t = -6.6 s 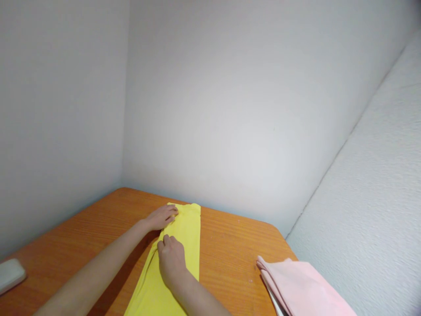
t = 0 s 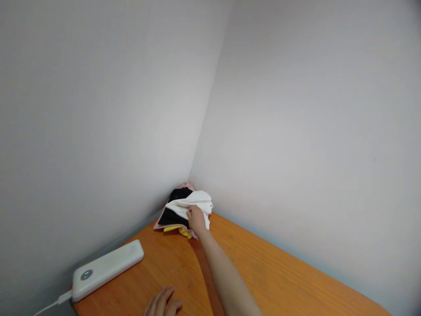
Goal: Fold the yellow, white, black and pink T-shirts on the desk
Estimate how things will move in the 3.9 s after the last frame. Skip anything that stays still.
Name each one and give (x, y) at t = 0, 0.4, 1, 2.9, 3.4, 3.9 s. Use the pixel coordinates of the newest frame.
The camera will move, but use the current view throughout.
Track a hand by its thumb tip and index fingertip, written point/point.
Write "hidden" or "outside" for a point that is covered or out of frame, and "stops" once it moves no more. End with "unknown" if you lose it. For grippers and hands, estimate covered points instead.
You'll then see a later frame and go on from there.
white T-shirt: (194, 205) (223, 211) outside outside outside outside
right hand: (190, 211)/(189, 213) (238, 205)/(237, 213) outside unknown

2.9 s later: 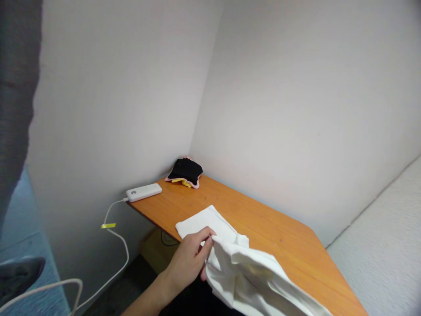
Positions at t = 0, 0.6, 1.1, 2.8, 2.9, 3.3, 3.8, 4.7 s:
white T-shirt: (240, 268) (246, 248) (250, 235) (239, 239) stops

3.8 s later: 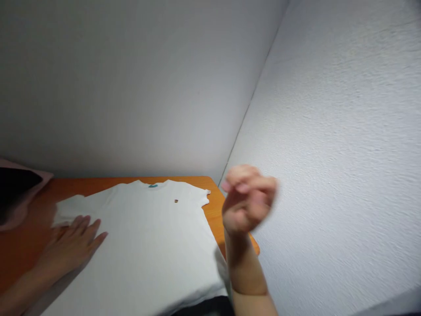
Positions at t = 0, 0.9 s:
left hand: (99, 234)/(97, 225) (113, 208)/(105, 198)

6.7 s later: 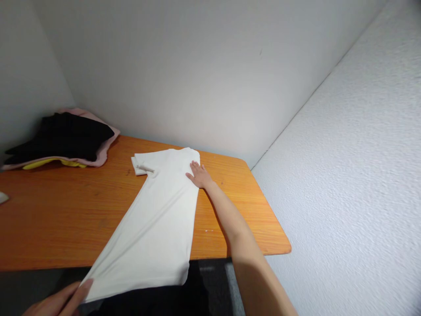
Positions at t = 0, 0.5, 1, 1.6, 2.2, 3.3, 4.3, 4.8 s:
white T-shirt: hidden (161, 220) (164, 217) (164, 217) (169, 199) (167, 192) (177, 193) (176, 187)
right hand: (187, 174)/(191, 164) (187, 174)/(191, 164) (186, 174)/(190, 164) (175, 164)/(183, 157) (160, 168)/(170, 158) (159, 168)/(169, 156) (141, 201)/(148, 181) (150, 191)/(151, 182)

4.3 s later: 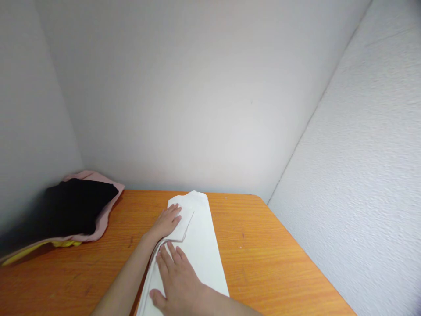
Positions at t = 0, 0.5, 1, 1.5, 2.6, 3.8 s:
white T-shirt: (191, 256) (190, 248) (188, 253) (185, 258) (185, 253) (184, 299)
left hand: (179, 217)/(181, 209) (179, 213)/(181, 207) (190, 236)/(181, 234) (175, 232)/(177, 234) (190, 223)/(182, 210) (187, 222)/(188, 212)
right hand: (149, 295)/(158, 254) (160, 273)/(161, 255) (192, 208)/(194, 209) (193, 210)/(192, 209) (195, 208)/(193, 208) (189, 264)/(196, 238)

